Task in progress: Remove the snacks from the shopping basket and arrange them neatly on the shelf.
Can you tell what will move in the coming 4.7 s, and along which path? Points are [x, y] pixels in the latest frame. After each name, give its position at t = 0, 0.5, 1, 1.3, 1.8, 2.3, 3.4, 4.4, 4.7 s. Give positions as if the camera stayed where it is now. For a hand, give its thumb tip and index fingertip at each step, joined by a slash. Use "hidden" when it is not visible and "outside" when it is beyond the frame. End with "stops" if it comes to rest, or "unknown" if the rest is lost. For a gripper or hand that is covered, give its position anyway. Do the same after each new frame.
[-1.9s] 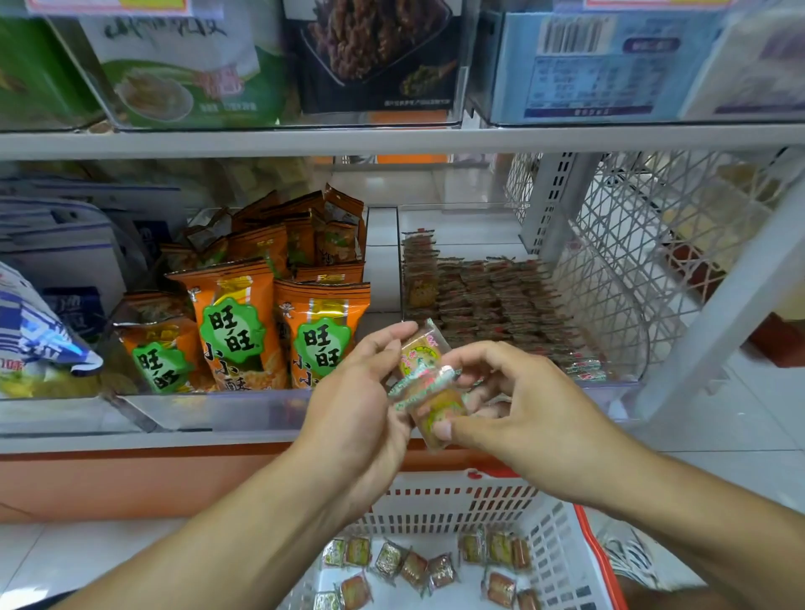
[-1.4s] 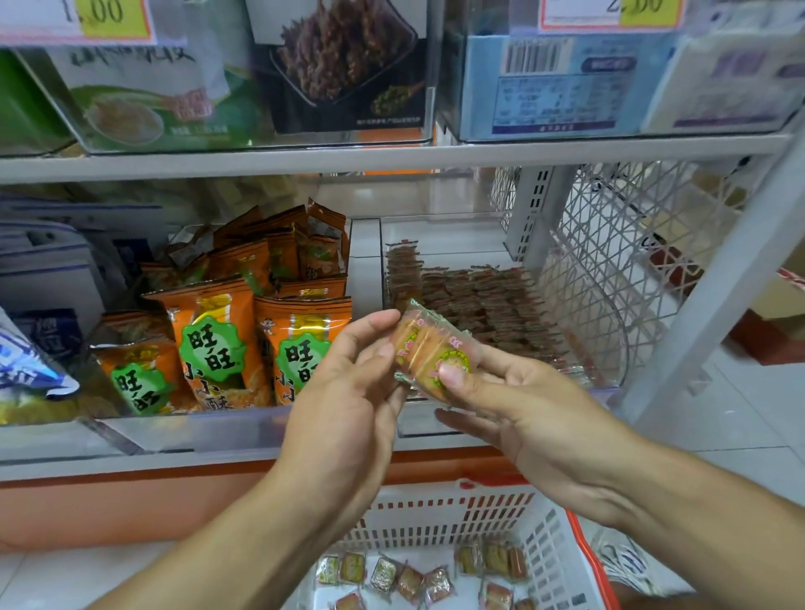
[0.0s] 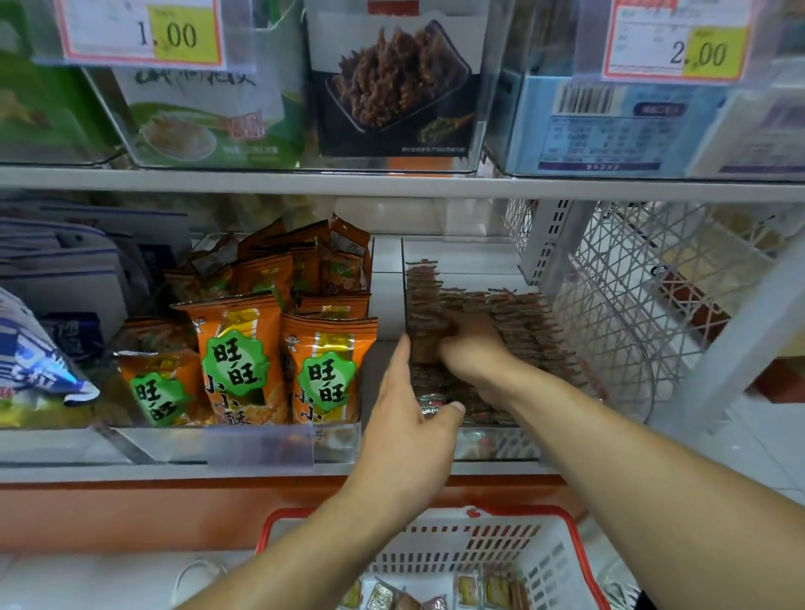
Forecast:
small bunch of wrapped snacks: [488, 591] [488, 591] [488, 591] [488, 591] [488, 591] [420, 578] [411, 601] [662, 545] [635, 429]
handful of wrapped snacks: [386, 597] [386, 597] [386, 597] [386, 597] [386, 597] [377, 601] outside [484, 464] [512, 483]
left hand: [456, 395]/[411, 317] [463, 420]/[403, 336] outside/[420, 574] outside outside/[346, 577] outside/[348, 591] outside [456, 427]/[457, 346] [500, 491]/[497, 412]
right hand: [433, 339]/[421, 323] [431, 345]/[437, 307] [454, 503]/[439, 505] outside/[477, 585] outside/[478, 575] outside/[429, 594] outside [493, 489]/[440, 426] [507, 448]/[502, 398]

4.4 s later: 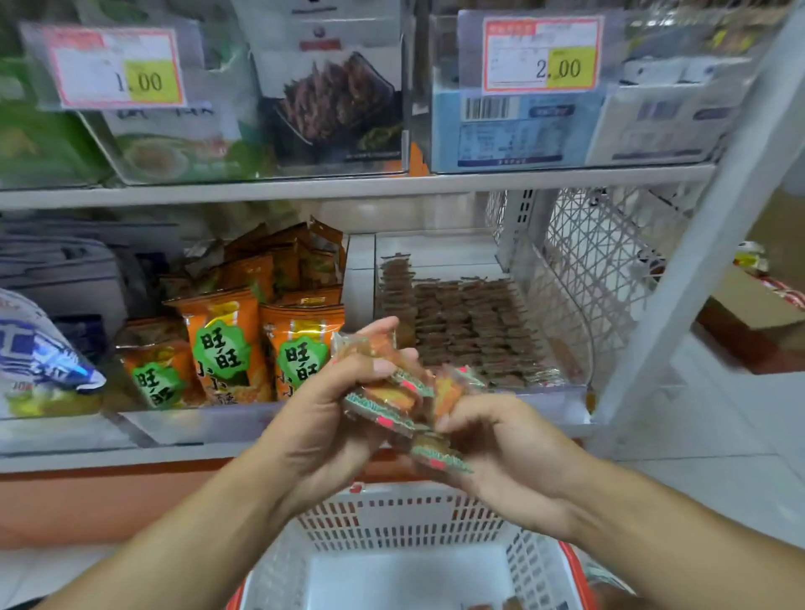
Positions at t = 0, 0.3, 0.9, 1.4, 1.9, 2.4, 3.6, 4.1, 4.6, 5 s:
small bunch of wrapped snacks: [447, 402] [467, 356] [443, 397] [443, 374] [463, 364] [448, 356] [419, 357] [430, 381] [443, 329] [426, 278]
handful of wrapped snacks: [381, 387] [414, 415] [410, 446] [382, 420] [382, 417] [380, 420] [374, 406] [373, 416] [385, 387] [403, 382]
left hand: [395, 382]/[405, 320] [443, 439]/[449, 378] [449, 406]/[465, 399] [411, 400]/[434, 363] [410, 392]/[441, 353] [409, 396]/[427, 354] [398, 394]/[405, 340] [391, 400]/[419, 361] [403, 350]/[413, 331] [429, 353]/[429, 327]
right hand: [433, 434]/[394, 389] [452, 405]/[446, 364] [460, 453]/[398, 381] [465, 425]/[432, 364] [504, 402]/[462, 348] [495, 372]/[477, 342] [451, 375]/[418, 374] [456, 395]/[424, 373] [456, 351]/[447, 315] [421, 284]/[442, 260]

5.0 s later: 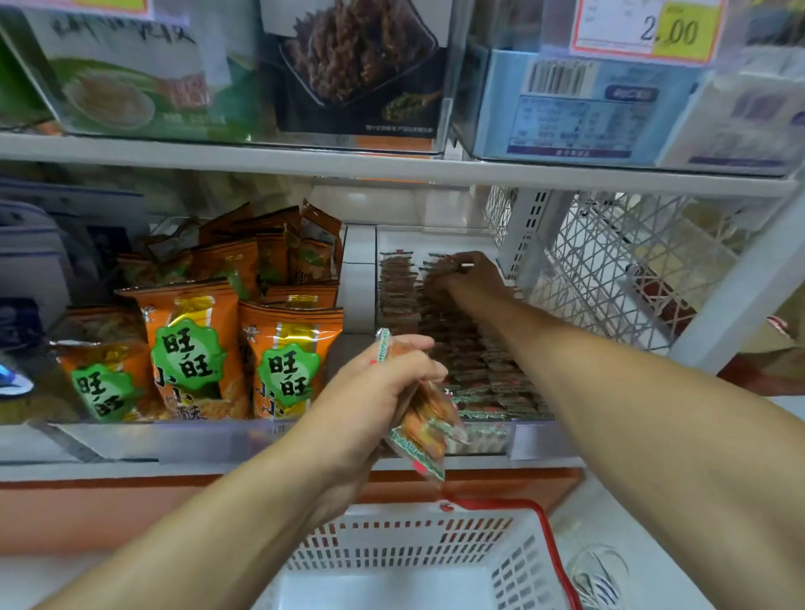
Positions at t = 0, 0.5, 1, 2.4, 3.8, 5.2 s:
handful of wrapped snacks: [421, 418] [422, 426] [413, 426] [428, 398] [410, 433] [404, 436]
left hand: [445, 375]/[444, 343] [447, 380]/[448, 351] [441, 368]/[438, 357] [407, 408]/[425, 371] [370, 359]/[426, 369] [354, 372]/[401, 387]
right hand: [424, 286]/[449, 261] [420, 285]/[444, 247] [429, 281]/[445, 240] [474, 363]/[457, 352] [421, 489]/[400, 383] [391, 495]/[395, 390]

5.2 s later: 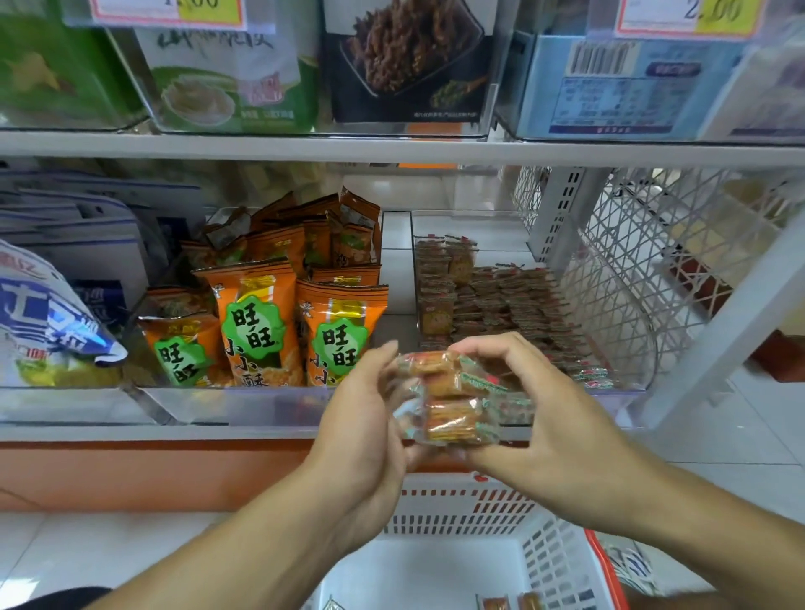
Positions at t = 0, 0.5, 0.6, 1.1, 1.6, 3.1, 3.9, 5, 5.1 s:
handful of wrapped snacks: [450, 399] [447, 418] [452, 416] [499, 295] [466, 283] hidden hidden [469, 291] [469, 291]
bunch of wrapped square snacks: hidden hidden hidden hidden hidden outside outside [470, 464] [467, 443]
left hand: [402, 343]/[444, 358] [441, 320]/[485, 369] [449, 317]/[496, 375] [473, 331]/[459, 318] [495, 361]/[449, 285] outside outside [496, 523]/[491, 442] [491, 484]/[488, 423]

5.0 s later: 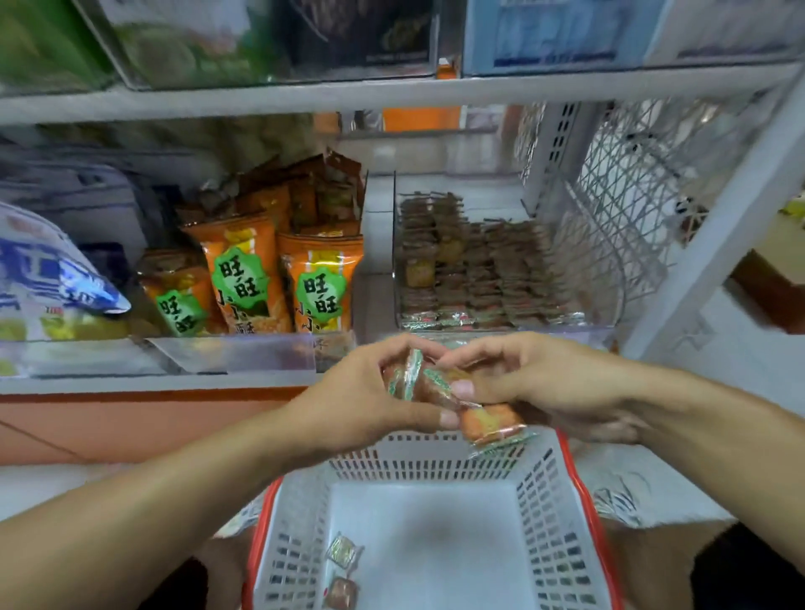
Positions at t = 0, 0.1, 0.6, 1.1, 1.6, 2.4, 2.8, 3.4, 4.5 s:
bunch of wrapped square snacks: [428, 382] [424, 364] [431, 328] [427, 316] [418, 315] [428, 300] [436, 319] [426, 331] [407, 355]
single wrapped square snack: [493, 428] [492, 427] [482, 508] stops
left hand: [453, 434]/[454, 369] [450, 402]/[452, 352] [461, 322]/[472, 328] [427, 328]/[446, 322] [428, 320]/[442, 301] [408, 306]/[422, 291] [419, 314]/[442, 304] [414, 324]/[439, 321] [387, 317]/[384, 303]
right hand: [455, 400]/[437, 377] [458, 376]/[431, 361] [447, 345]/[442, 317] [457, 321]/[454, 304] [484, 331]/[441, 293] [452, 318]/[475, 326] [444, 321]/[437, 309] [458, 303]/[447, 312] [414, 336]/[398, 344]

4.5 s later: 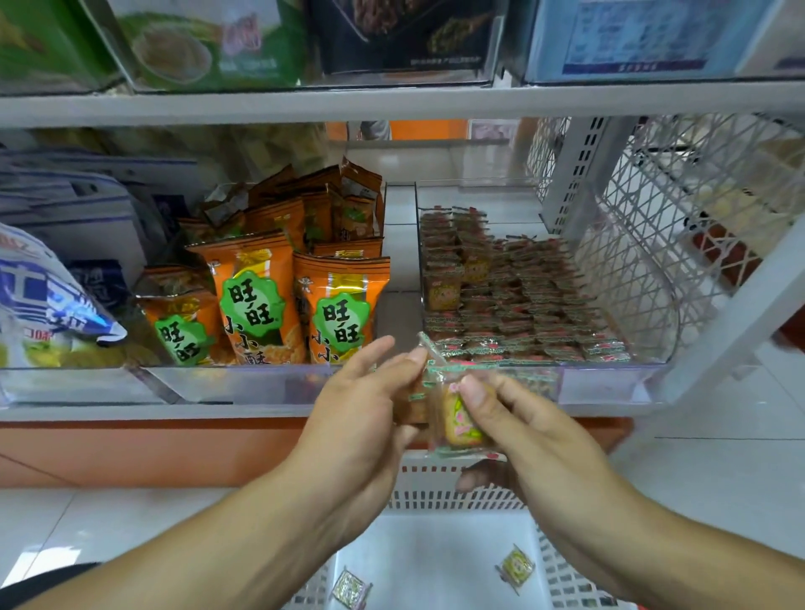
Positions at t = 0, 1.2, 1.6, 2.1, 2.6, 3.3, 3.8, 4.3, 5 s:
bunch of wrapped square snacks: [450, 405] [455, 388] [446, 382] [456, 386] [471, 393] [447, 370] [462, 349] [450, 401] [541, 244]
left hand: [419, 353]/[412, 335] [416, 345]/[433, 358] [426, 366]/[408, 323] [451, 389]/[424, 350] [424, 357]/[436, 368] [406, 334]/[389, 336] [429, 356]/[435, 336] [436, 331]/[490, 369] [502, 312]/[489, 263]
right hand: [464, 387]/[438, 391] [479, 443]/[473, 384] [495, 475]/[472, 395] [509, 353]/[459, 372] [504, 409]/[457, 384] [486, 405]/[436, 391] [474, 372]/[469, 333] [453, 449]/[449, 303] [512, 267]/[536, 219]

